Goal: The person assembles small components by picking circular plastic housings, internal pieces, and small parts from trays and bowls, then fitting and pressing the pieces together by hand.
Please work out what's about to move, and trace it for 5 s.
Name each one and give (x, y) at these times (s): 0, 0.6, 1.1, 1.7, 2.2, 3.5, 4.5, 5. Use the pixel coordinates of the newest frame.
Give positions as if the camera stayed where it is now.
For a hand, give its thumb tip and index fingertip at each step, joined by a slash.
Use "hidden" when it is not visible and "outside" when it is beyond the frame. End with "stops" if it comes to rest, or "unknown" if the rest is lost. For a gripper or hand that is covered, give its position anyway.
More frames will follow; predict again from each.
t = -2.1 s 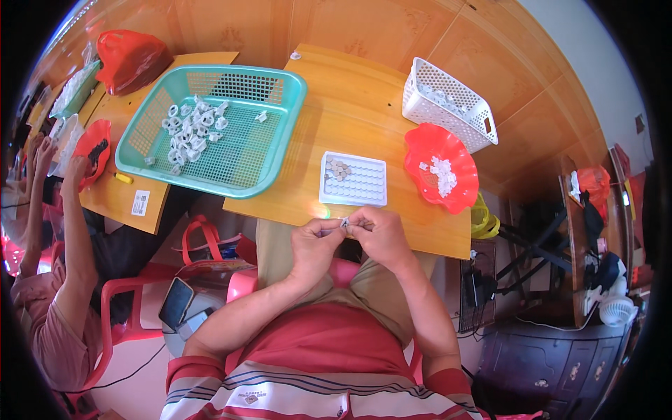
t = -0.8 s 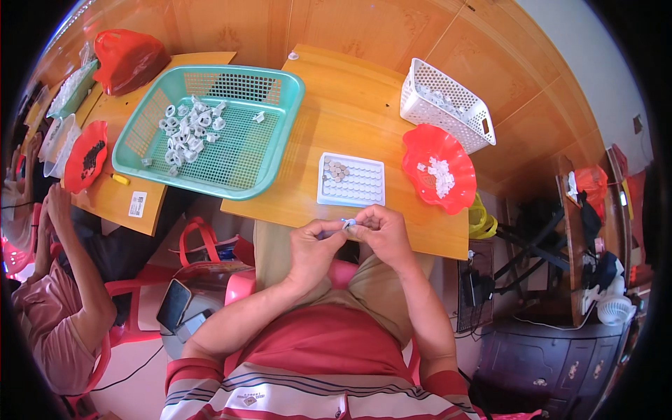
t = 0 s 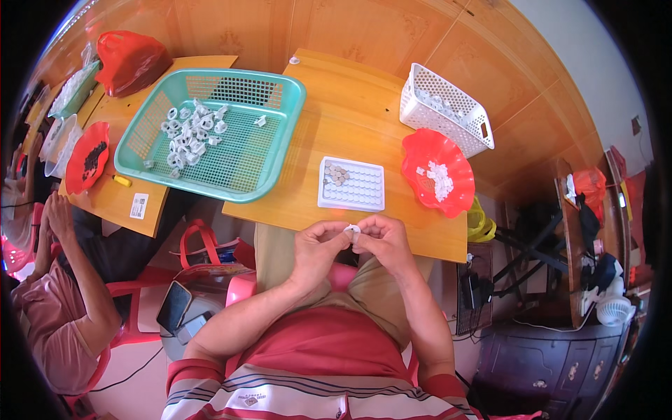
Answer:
small white plastic cap: hidden hidden hidden hidden (419, 181) (365, 228) (355, 232) (355, 233)
right hand: (354, 235)/(355, 229) (357, 233)/(353, 231) (430, 183)/(431, 178) (423, 173)/(425, 172) (424, 182)/(421, 176) (369, 231)/(367, 226) (361, 234)/(359, 233) (360, 235)/(359, 233)

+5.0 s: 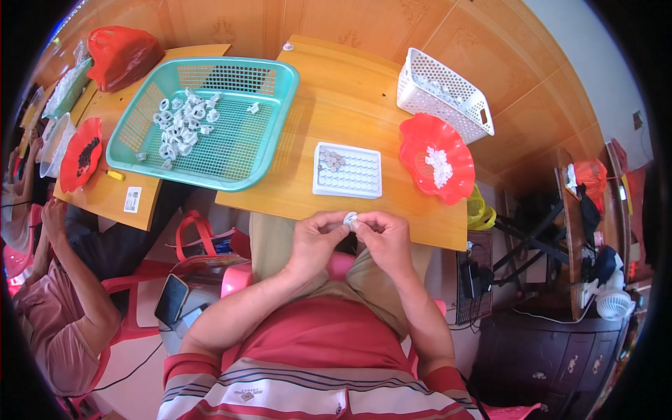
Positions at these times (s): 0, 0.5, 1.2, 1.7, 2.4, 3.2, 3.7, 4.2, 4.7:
white circular plastic housing: (253, 108) (253, 108) (253, 108) (253, 108) (253, 108) (249, 107) (290, 140) (313, 195) (321, 204)
small silver button cell: hidden hidden hidden hidden hidden hidden hidden (339, 163) (359, 163)
left hand: (348, 227)/(351, 216) (351, 228)/(354, 218) (353, 230)/(354, 220) (348, 231)/(348, 219) (247, 116)/(250, 101) (249, 115)/(241, 115) (297, 153)/(278, 158) (323, 205)/(316, 187) (330, 213)/(325, 194)
right hand: (357, 223)/(356, 221) (360, 224)/(360, 222) (369, 223)/(366, 220) (456, 106)/(455, 103) (398, 191)/(394, 189) (442, 166)/(439, 164) (348, 171)/(348, 159) (345, 169)/(346, 167) (366, 171)/(361, 163)

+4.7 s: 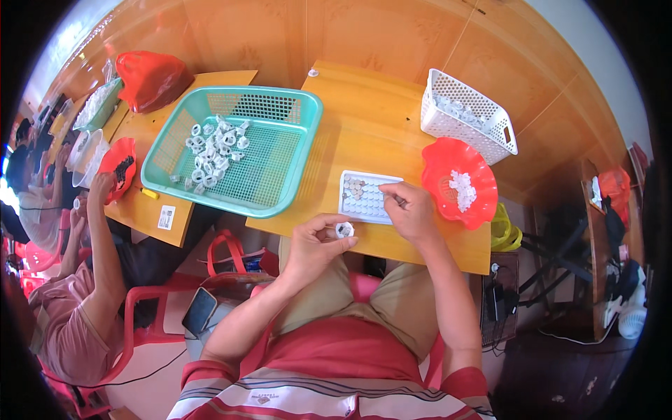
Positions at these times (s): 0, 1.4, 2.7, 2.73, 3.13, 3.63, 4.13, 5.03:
white circular plastic housing: (344, 230) (353, 239) (356, 247) (356, 248) (350, 254) (359, 249) (354, 246) (353, 247)
small silver button cell: (382, 190) (376, 234) (359, 249) (359, 250) (359, 250) (360, 251) (355, 248) (355, 247)
left hand: (353, 239)/(348, 220) (353, 245)/(352, 226) (356, 256)/(358, 236) (357, 256)/(358, 236) (356, 258)/(358, 240) (358, 258)/(361, 240) (356, 251)/(360, 240) (353, 250)/(356, 241)
right hand: (389, 198)/(384, 190) (378, 236)/(378, 231) (368, 249)/(366, 247) (368, 249)/(366, 247) (363, 256)/(361, 253) (366, 250)/(367, 248) (361, 248)/(364, 244) (371, 191)/(368, 179)

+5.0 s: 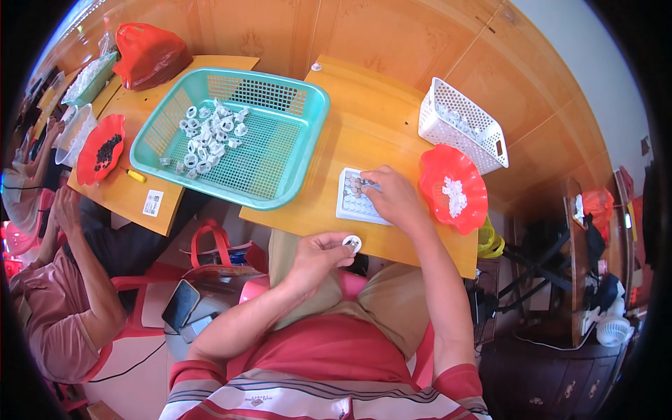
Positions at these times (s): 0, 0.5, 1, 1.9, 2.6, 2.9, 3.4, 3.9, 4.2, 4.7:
small silver button cell: hidden (364, 187) (371, 219) (353, 241) stops
right hand: (370, 189)/(368, 178) (371, 188)/(372, 183) (374, 219)/(374, 216) (363, 245)/(361, 240) (361, 247)/(358, 245) (356, 252)/(357, 246) (359, 253)/(360, 248) (366, 246)/(366, 245) (365, 246)/(365, 244) (362, 252)/(361, 247)

